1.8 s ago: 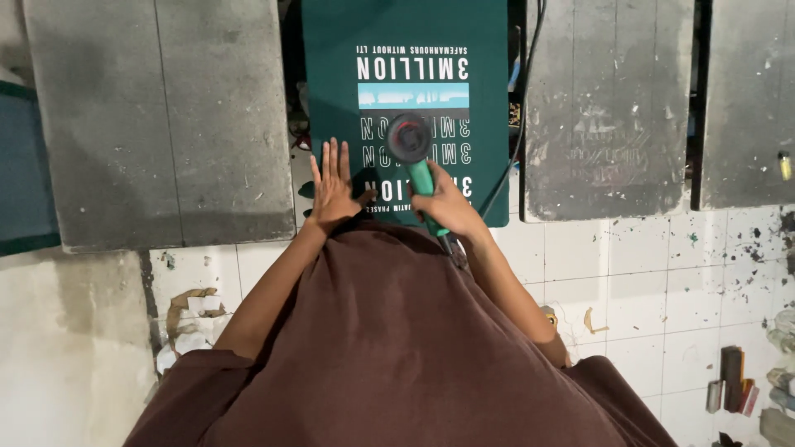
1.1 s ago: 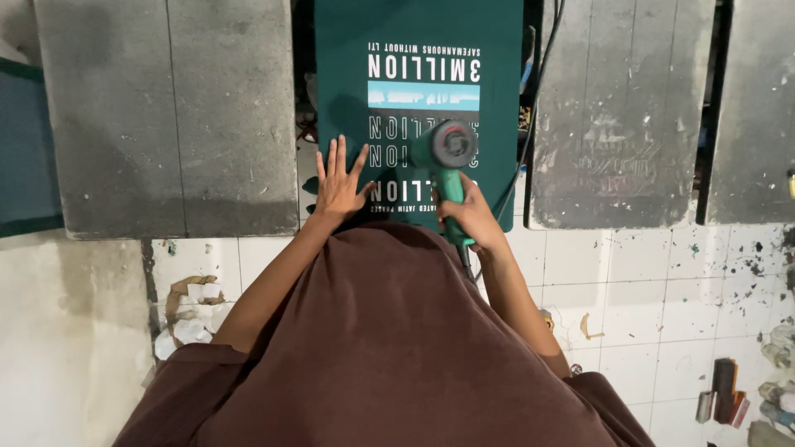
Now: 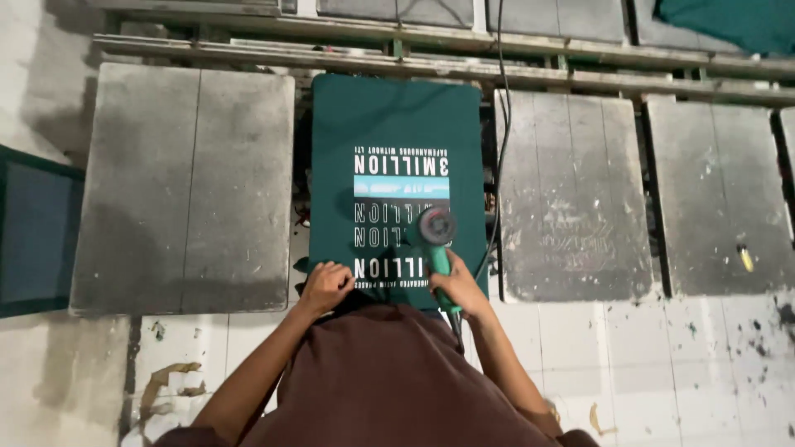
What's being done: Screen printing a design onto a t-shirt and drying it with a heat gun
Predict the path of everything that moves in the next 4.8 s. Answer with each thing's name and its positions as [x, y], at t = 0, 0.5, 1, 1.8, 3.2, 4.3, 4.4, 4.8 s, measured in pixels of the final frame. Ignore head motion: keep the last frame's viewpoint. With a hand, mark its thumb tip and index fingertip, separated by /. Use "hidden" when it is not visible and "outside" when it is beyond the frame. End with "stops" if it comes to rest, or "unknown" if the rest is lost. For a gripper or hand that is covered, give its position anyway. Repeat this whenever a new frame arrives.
green heat gun with black cord: [436, 242] [452, 224] [453, 223] [483, 210] [453, 196] [426, 195] [432, 198] [440, 211]
left hand: [359, 277]/[347, 281] [392, 324]/[376, 329] [382, 319]/[381, 316] [419, 320]/[416, 325] [401, 243]/[375, 215] [359, 230]/[322, 206] [357, 228]/[323, 206] [388, 227]/[376, 194]
right hand: [432, 285]/[427, 263] [449, 273]/[443, 251] [460, 266]/[453, 250] [488, 252]/[479, 233] [462, 241]/[448, 216] [429, 236]/[420, 209] [431, 238]/[426, 210] [441, 246]/[446, 215]

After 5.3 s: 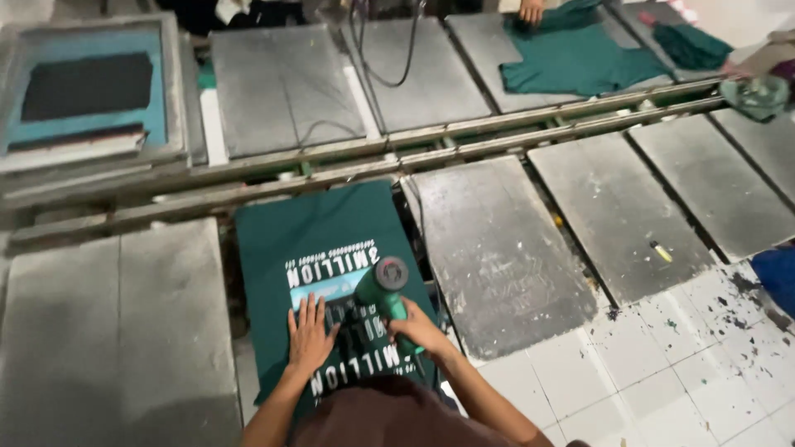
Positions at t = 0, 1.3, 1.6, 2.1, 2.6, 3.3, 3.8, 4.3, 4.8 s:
green heat gun with black cord: [385, 289] [391, 280] [388, 285] [423, 272] [541, 223] [511, 258] stops
left hand: [340, 325]/[322, 296] [328, 317]/[313, 291] [327, 322]/[314, 297] [326, 325]/[313, 301] [324, 325]/[311, 302] [326, 346]/[311, 318] [326, 353]/[312, 325] [326, 361]/[312, 332] [325, 360]/[311, 331]
right hand: [389, 333]/[383, 312] [397, 324]/[389, 301] [399, 332]/[393, 315] [421, 305]/[436, 279] [533, 258]/[553, 231] [510, 277]/[514, 281] [470, 307]/[484, 288] [467, 312]/[467, 297] [511, 294]/[550, 275]

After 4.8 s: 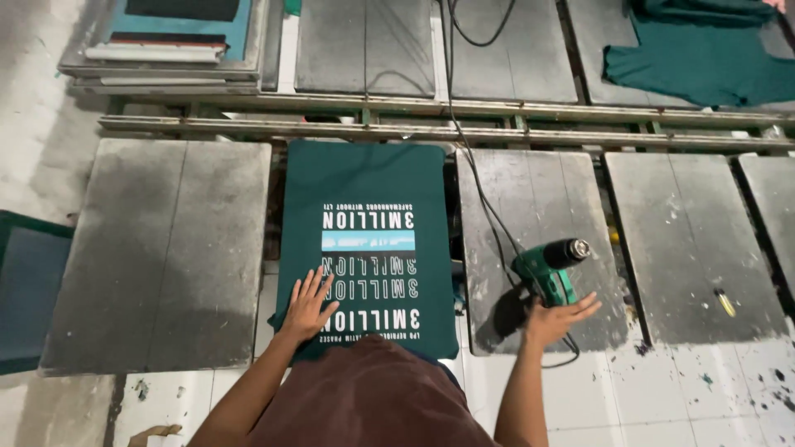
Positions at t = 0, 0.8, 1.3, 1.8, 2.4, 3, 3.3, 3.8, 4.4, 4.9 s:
green heat gun with black cord: [548, 263] [581, 227] [590, 209] [591, 207] [584, 208] stops
black-inked printing screen with squeegee: [171, 21] [171, 21] [171, 21] [171, 21] [171, 21] [171, 21] [171, 21] outside outside [73, 15]
left hand: [340, 304]/[334, 275] [341, 302]/[335, 274] [370, 286]/[359, 251] [367, 278]/[358, 247] [348, 312]/[342, 279] [283, 283]/[285, 269] [178, 195]/[179, 181] [66, 48]/[60, 59] [80, 54]/[93, 82] [138, 199]/[142, 197]
right hand: [540, 298]/[588, 291] [586, 245]/[593, 259] [587, 230]/[593, 235] [576, 252]/[619, 242] [419, 280]/[430, 257] [353, 270]/[358, 244] [280, 214]/[274, 196] [271, 62]/[279, 74] [274, 62]/[285, 76] [358, 195]/[361, 215]

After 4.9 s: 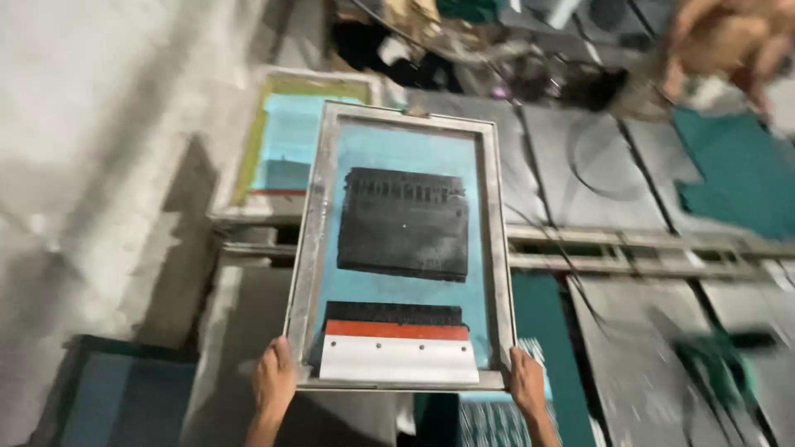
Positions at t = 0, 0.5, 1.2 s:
black-inked printing screen with squeegee: [402, 245] [489, 360] [510, 392]
left hand: [282, 348]/[283, 344] outside outside
right hand: [518, 347]/[519, 368] outside outside

